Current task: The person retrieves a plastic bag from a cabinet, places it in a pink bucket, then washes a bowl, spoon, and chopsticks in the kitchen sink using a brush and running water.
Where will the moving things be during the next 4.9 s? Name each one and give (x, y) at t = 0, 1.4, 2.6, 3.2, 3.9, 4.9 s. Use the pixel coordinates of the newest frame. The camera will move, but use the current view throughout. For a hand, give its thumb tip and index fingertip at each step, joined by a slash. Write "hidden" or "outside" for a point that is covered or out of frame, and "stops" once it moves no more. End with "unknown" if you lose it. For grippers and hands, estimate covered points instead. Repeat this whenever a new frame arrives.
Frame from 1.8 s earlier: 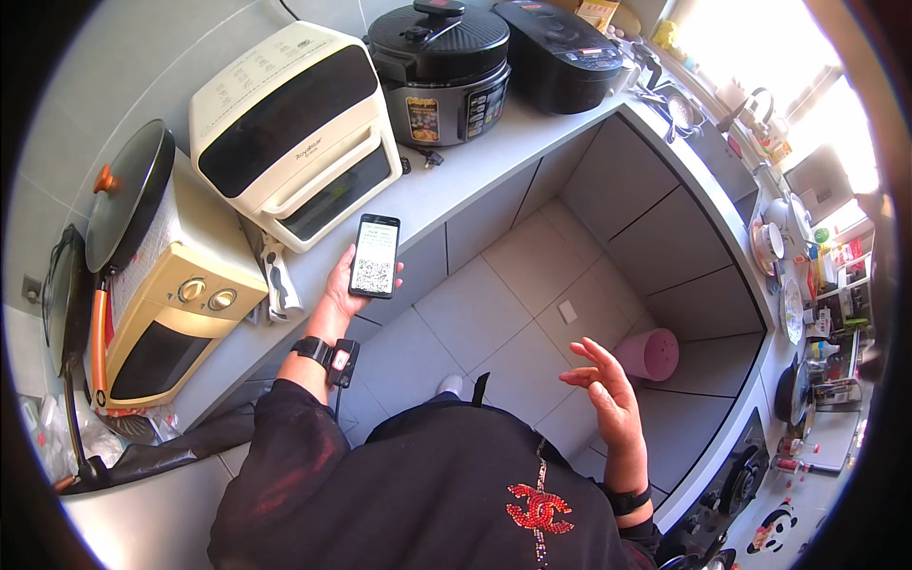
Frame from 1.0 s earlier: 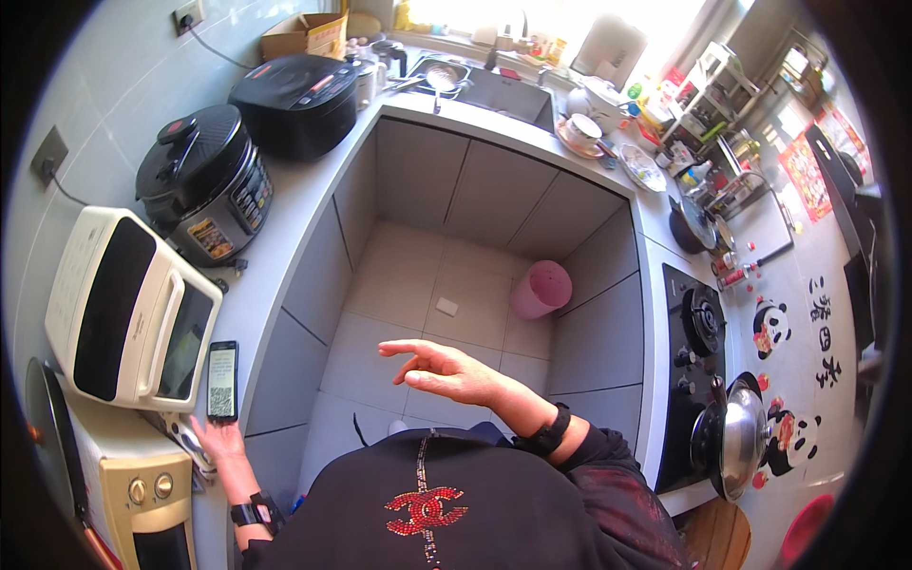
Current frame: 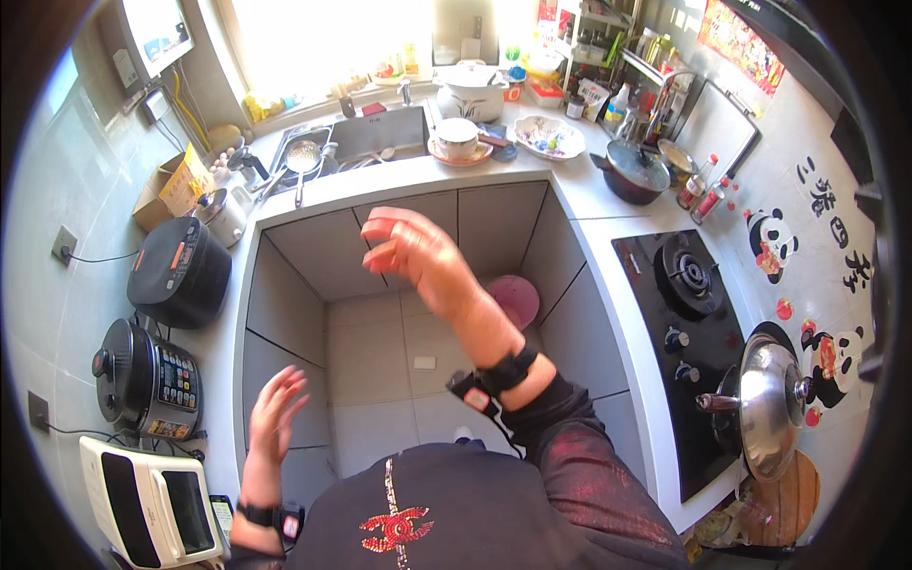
left hand: (279, 395)/(286, 373) (492, 310)/(510, 307) (381, 199)/(389, 206) (341, 265)/(346, 274) (372, 389)/(372, 382) (385, 402)/(386, 402)
right hand: (400, 229)/(378, 215) (517, 163)/(513, 158) (604, 180)/(603, 188) (598, 215)/(602, 215) (462, 325)/(461, 322) (425, 362)/(429, 348)

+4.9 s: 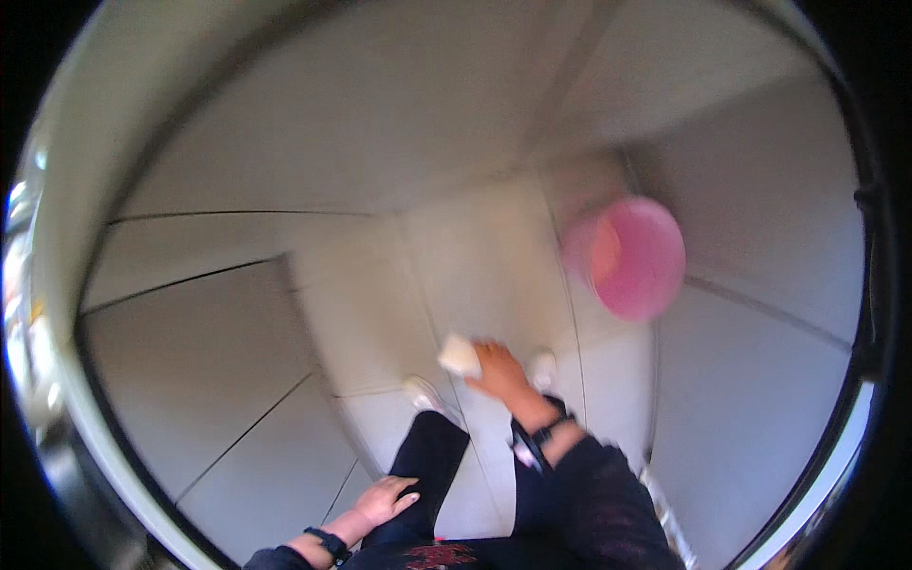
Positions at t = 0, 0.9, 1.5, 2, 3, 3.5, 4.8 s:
white rectangular sponge: (459, 356) (42, 331) hidden hidden hidden hidden hidden
dark-framed cabinet door: (698, 503) (698, 503) (698, 503) (698, 503) (698, 503) (687, 529) (652, 556)
left hand: (418, 497)/(418, 478) (46, 361)/(47, 347) outside/(802, 336) unknown
right hand: (471, 380)/(475, 346) outside/(558, 557) outside (751, 536)/(771, 509) (748, 524)/(757, 499) (718, 538)/(720, 515) outside

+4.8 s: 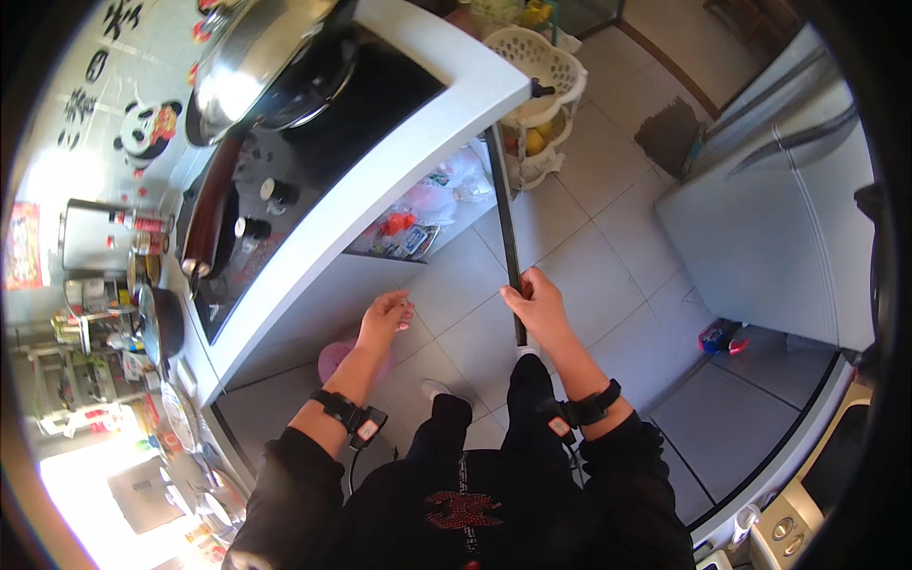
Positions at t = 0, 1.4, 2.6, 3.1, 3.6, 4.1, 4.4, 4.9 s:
dark-framed cabinet door: (506, 228) (556, 213) (561, 217) (569, 211) (565, 208) (560, 204) (561, 202) (562, 213)
red plastic bag: (398, 222) (397, 225) (393, 224) (404, 234) (381, 250) (432, 232) (450, 248) (476, 300)
small knotted plastic bag: hidden hidden (427, 242) (443, 247) (474, 253) stops
left hand: (403, 304)/(405, 294) (413, 250)/(404, 231) (377, 237)/(378, 233) (415, 250)/(417, 240) (406, 251)/(404, 243) (400, 217)/(409, 210) (408, 226)/(420, 221) (401, 271)/(418, 267)
right hand: (503, 289)/(521, 291) (630, 285)/(636, 269) (624, 284)/(638, 269) (621, 270)/(642, 271) unknown

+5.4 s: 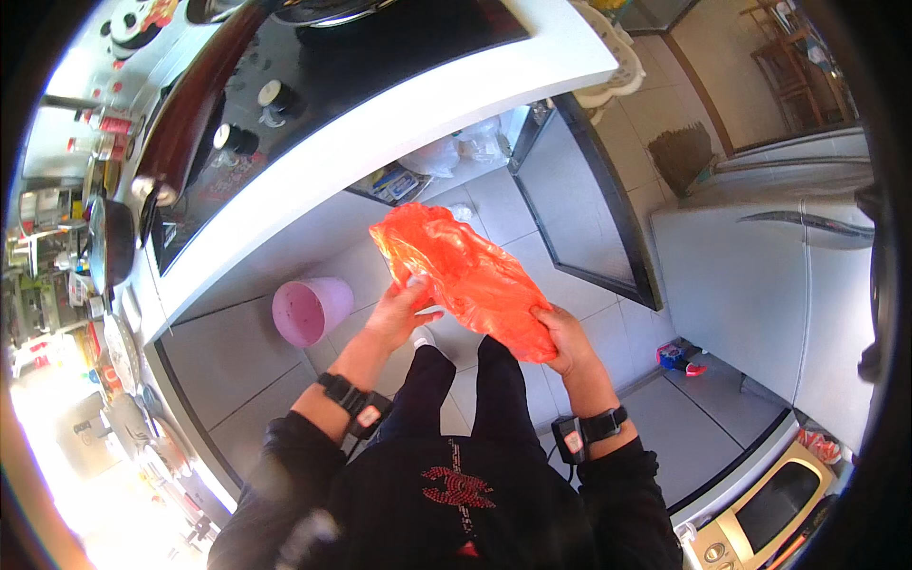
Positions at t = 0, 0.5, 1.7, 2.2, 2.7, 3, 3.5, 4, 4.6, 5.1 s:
red plastic bag: (465, 279) (403, 290) (448, 344) (476, 373) (462, 301) (444, 279) (417, 171) (381, 182) (401, 181) (401, 181)
white plastic bag with green print: (475, 115) (475, 115) (475, 115) (475, 115) (475, 115) (475, 115) (475, 115) (475, 115) (471, 109) (478, 189)
left hand: (413, 272)/(426, 273) (394, 329)/(407, 321) (378, 403)/(390, 391) (449, 401)/(454, 360) (452, 306)/(455, 299) (436, 274)/(436, 262) (370, 392)/(381, 380) (351, 368)/(361, 364) (362, 380)/(368, 369) (394, 353)/(393, 328)
right hand: (537, 308)/(524, 302) (449, 334)/(456, 310) (511, 392)/(507, 391) (461, 376)/(448, 376) (491, 325)/(503, 284) (452, 283)/(454, 268) (423, 187)/(421, 176) (375, 173)/(373, 174) (459, 129)/(466, 119) (464, 228)/(466, 224)

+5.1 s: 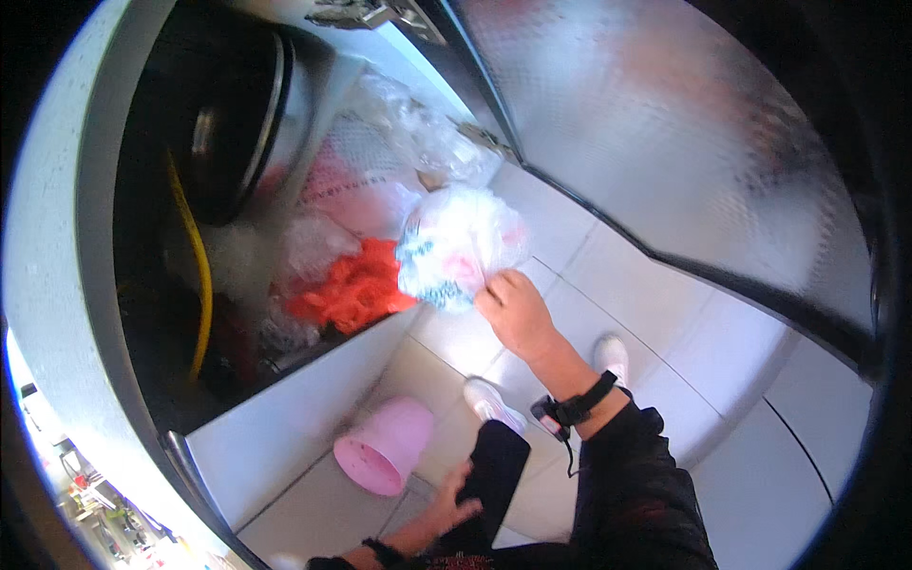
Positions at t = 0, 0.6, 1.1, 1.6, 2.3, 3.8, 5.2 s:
white plastic bag with green print: (459, 245) (485, 400) (478, 448) (496, 386) (461, 346) (556, 245) (556, 245)
left hand: (480, 499)/(468, 463) (444, 404)/(439, 376) (464, 422)/(487, 394) (460, 419)/(466, 384) (478, 397)/(464, 368) (469, 529)/(470, 513) (479, 540)/(482, 523)
right hand: (483, 309)/(483, 303) (616, 369)/(623, 339) (519, 404)/(509, 378) (546, 362)/(543, 348) (504, 395)/(478, 367) (430, 152)/(453, 133) (399, 233)/(394, 216)

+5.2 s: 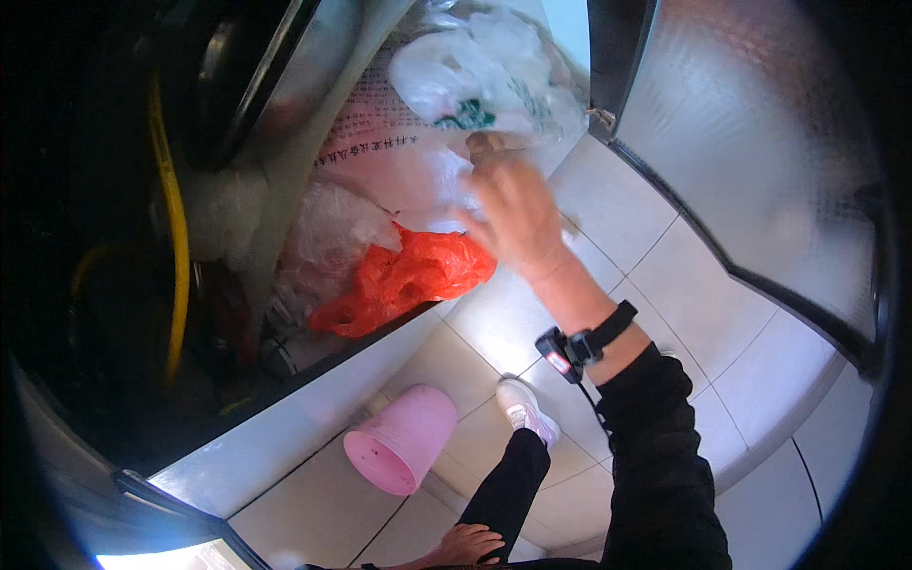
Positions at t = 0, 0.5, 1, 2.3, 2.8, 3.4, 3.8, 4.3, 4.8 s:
white plastic bag with red print: hidden (406, 159) hidden (631, 430) outside (657, 538) (684, 462) (713, 382) (755, 364)
crumpled clear plastic bag: hidden hidden hidden (521, 357) (501, 466) (467, 393) (516, 316) (419, 272) hidden
large white bag with black text: (392, 157) (386, 123) (422, 164) stops
left hand: (496, 560)/(501, 541) (499, 560)/(503, 543) (499, 562)/(502, 544) (536, 429)/(535, 397) (541, 529)/(547, 493) (521, 429)/(509, 399) (539, 380)/(531, 354) (451, 285)/(435, 291) (467, 246)/(460, 237)
right hand: (463, 200)/(461, 177) (426, 79)/(436, 54) (409, 191)/(412, 173) (603, 487)/(593, 460) (702, 527)/(742, 441) (712, 509)/(715, 483) (739, 461)/(739, 450) (748, 404)/(754, 384) (663, 298)/(689, 247)

